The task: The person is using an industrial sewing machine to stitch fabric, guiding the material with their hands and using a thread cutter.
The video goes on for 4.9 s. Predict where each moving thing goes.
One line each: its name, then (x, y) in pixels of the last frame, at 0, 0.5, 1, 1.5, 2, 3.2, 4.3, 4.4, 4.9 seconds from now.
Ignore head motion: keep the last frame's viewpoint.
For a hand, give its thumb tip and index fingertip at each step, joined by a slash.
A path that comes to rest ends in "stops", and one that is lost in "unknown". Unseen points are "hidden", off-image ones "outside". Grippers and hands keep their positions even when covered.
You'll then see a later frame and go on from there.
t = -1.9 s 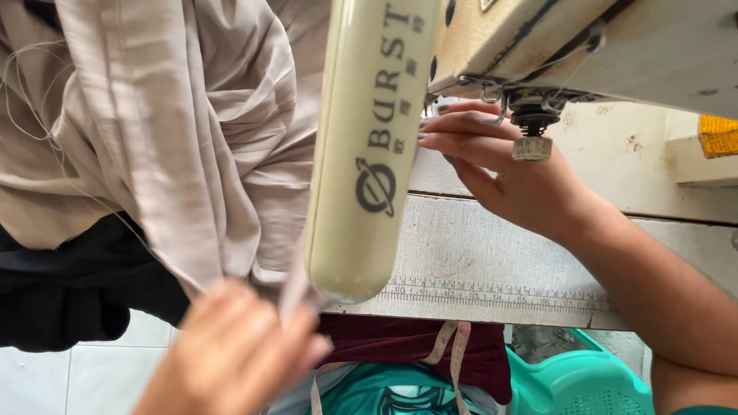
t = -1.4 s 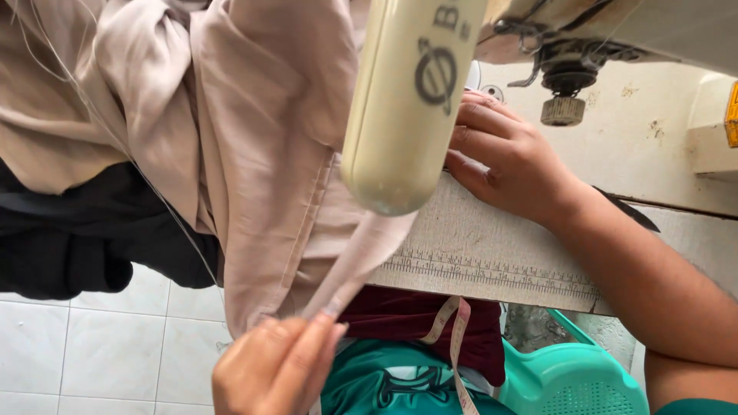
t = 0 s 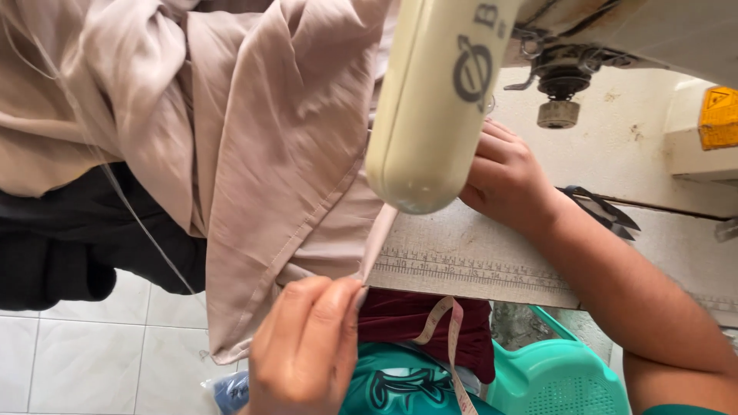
beige satin garment: (265, 144) (270, 165) (271, 167) (269, 164) (272, 169) (257, 135) (216, 73) (218, 71) (235, 44)
left hand: (359, 295)/(351, 280) (400, 303)/(390, 297) (384, 297)/(390, 296) (396, 293)/(390, 294) (410, 293)/(404, 298) (444, 276)/(430, 289) (450, 159)/(436, 135) (444, 154)/(437, 130) (420, 114)/(425, 98)
right hand: (444, 170)/(452, 173) (435, 215)/(415, 215) (439, 218)/(424, 219) (443, 224)/(423, 220) (450, 213)/(426, 214) (436, 241)/(423, 218) (432, 219)/(423, 201) (432, 214)/(422, 196) (437, 172)/(427, 169)

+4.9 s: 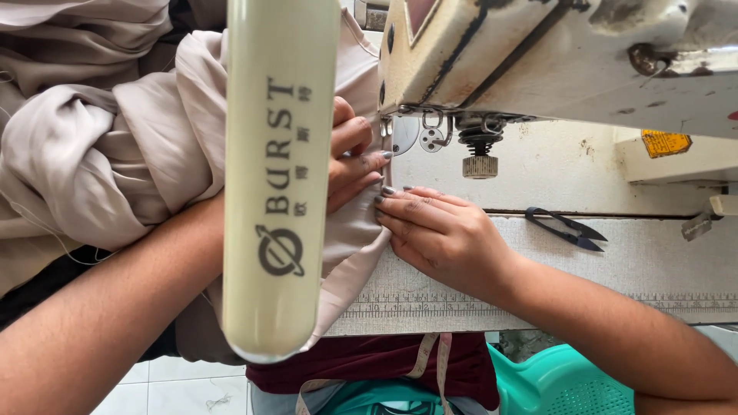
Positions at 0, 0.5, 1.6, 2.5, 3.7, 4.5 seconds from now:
beige satin garment: (173, 138) (173, 122) (181, 159) (225, 241) (234, 225) (239, 232)
left hand: (367, 169)/(370, 153) (352, 116)/(361, 102) (282, 347)/(261, 307) (364, 376)/(354, 362) (363, 316)/(358, 311) (366, 319)/(358, 315)
right hand: (391, 223)/(381, 221) (385, 202)/(377, 199) (386, 190)/(375, 180) (392, 222)/(372, 223) (391, 230)/(381, 223) (392, 256)/(383, 257)

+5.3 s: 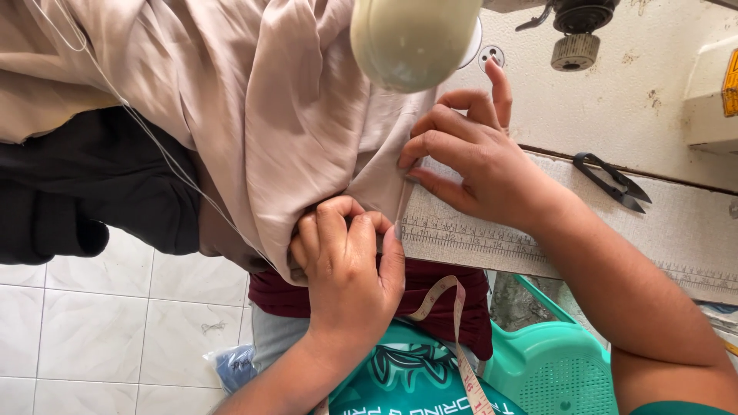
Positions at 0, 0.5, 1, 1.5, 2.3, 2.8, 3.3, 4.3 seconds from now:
beige satin garment: (265, 110) (264, 98) (233, 62) (226, 48) (210, 8) outside outside outside
left hand: (392, 230)/(383, 234) (406, 237)/(399, 235) (385, 158)/(434, 133) (405, 135)/(436, 128) (391, 135)/(434, 80) (371, 5)/(422, 9) (400, 50)/(428, 19) (407, 205)/(393, 204)
right hand: (406, 168)/(409, 166) (422, 213)/(408, 187) (444, 215)/(424, 189) (440, 220)/(424, 175) (439, 201)/(430, 134) (440, 177)/(430, 104) (439, 157)/(435, 79) (462, 131)/(440, 74)

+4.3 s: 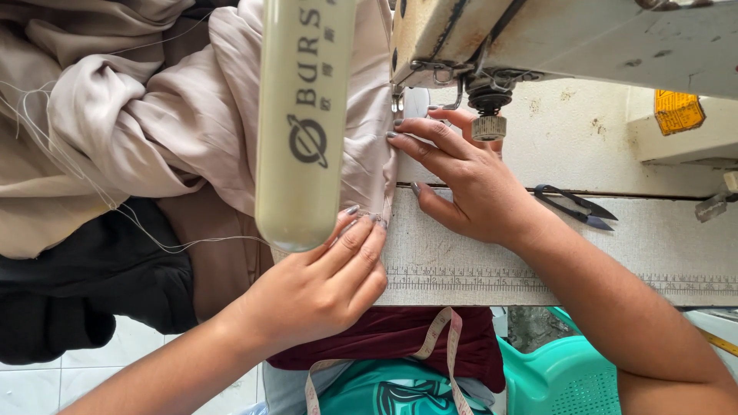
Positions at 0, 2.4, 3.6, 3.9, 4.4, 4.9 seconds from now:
beige satin garment: (202, 115) (203, 101) (273, 117) (271, 119) (273, 117) (278, 113)
left hand: (377, 265)/(368, 263) (380, 194)/(382, 167) (403, 127)/(385, 142) (399, 133)/(393, 147) (413, 140)/(394, 155) (394, 150)/(398, 153)
right hand: (424, 185)/(394, 141) (429, 155)/(417, 123) (399, 265)/(384, 219) (398, 265)/(385, 218) (396, 266)/(385, 217) (391, 267)/(387, 215)

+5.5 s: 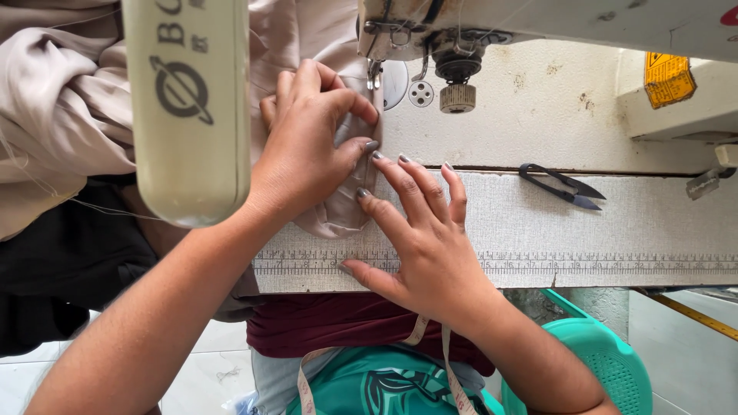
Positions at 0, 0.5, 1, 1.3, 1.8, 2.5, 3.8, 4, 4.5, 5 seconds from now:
beige satin garment: (254, 92) (118, 113) (119, 109) (107, 106) (115, 108) (249, 100) (115, 103) (111, 105) (88, 106) (243, 96)
left hand: (367, 144)/(373, 127) (369, 145)/(362, 127) (382, 109)/(360, 116) (376, 112)/(372, 119) (364, 120)/(373, 116) (369, 103)/(368, 114) (372, 96)/(335, 69) (364, 95)/(340, 69) (376, 128)/(358, 137) (379, 123)/(372, 133)
right hand: (345, 263)/(362, 205) (335, 270)/(369, 172) (334, 265)/(368, 174) (335, 264)/(366, 173) (334, 264)/(365, 178) (333, 264)/(365, 178) (331, 264)/(367, 165) stops

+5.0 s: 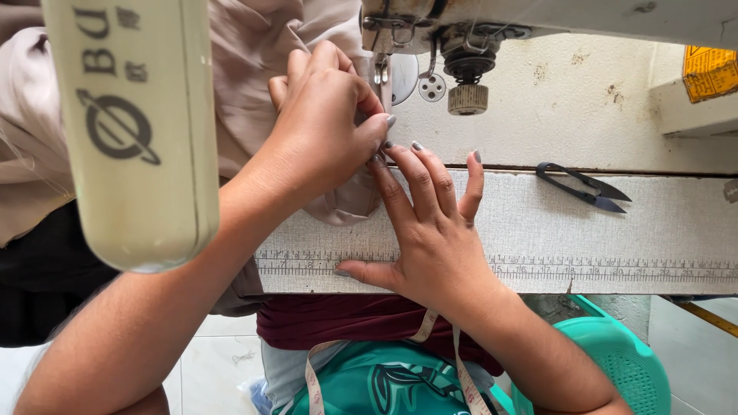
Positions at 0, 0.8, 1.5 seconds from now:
left hand: (386, 119)/(378, 130) (359, 120)/(370, 111) (386, 104)/(383, 109)

